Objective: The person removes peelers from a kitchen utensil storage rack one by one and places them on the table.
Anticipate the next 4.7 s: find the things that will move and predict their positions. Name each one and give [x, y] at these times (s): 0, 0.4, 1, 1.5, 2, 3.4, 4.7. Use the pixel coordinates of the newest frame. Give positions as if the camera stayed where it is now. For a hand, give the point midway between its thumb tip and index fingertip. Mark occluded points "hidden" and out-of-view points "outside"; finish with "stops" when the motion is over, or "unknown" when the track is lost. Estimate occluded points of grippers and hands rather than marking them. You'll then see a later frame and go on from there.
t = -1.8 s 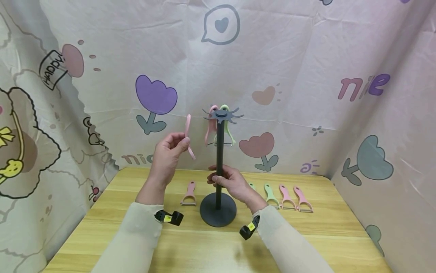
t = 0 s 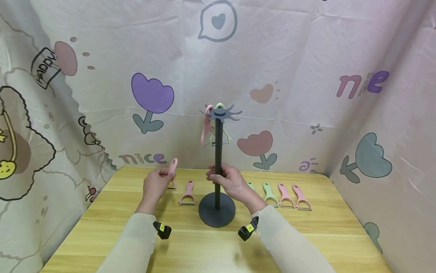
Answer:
pink peeler: [172, 173] [172, 179] [174, 187] [175, 190] stops
left hand: [166, 175] [165, 182] [167, 190] [168, 195] [168, 195] [169, 195] [166, 185]

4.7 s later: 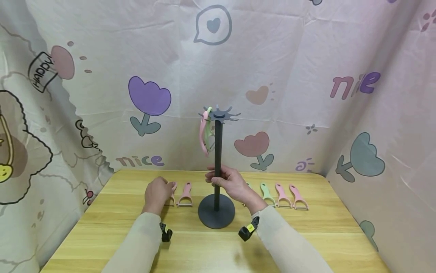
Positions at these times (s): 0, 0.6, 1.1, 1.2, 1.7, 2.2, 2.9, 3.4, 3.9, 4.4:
pink peeler: [203, 132] [203, 132] [203, 132] [203, 132] [203, 133] [202, 133] [201, 131] [199, 130] [195, 128] [191, 129]
left hand: [164, 187] [173, 160] [187, 141] [189, 138] [199, 136] [200, 136] [198, 134] [196, 132] [192, 130] [188, 132]

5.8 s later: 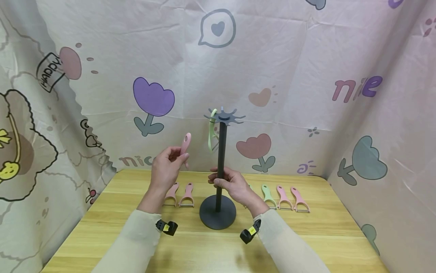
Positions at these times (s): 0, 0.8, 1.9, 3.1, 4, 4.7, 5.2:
pink peeler: [185, 150] [172, 162] [156, 180] [156, 190] stops
left hand: [180, 153] [166, 164] [150, 184] [149, 196] stops

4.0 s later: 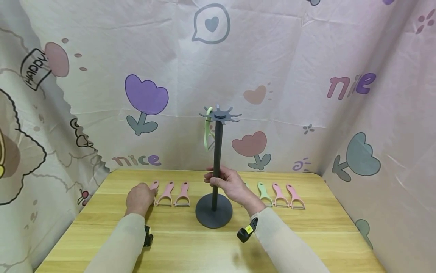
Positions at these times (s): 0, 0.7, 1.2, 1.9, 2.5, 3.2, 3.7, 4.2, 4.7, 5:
left hand: [146, 197] [146, 197] [145, 196] [146, 198] [146, 198] [147, 180] [168, 155] [194, 136] [205, 134] [206, 134]

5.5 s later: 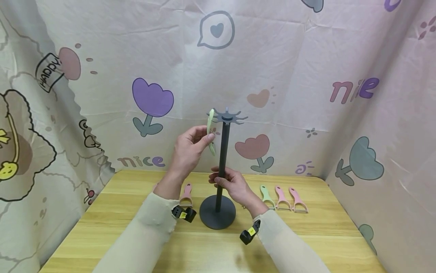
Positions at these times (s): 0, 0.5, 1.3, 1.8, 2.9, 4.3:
light green peeler: [210, 130] [201, 128] [187, 137] [176, 149] [151, 171] [138, 191]
left hand: [208, 133] [199, 131] [184, 139] [173, 151] [146, 175] [131, 197]

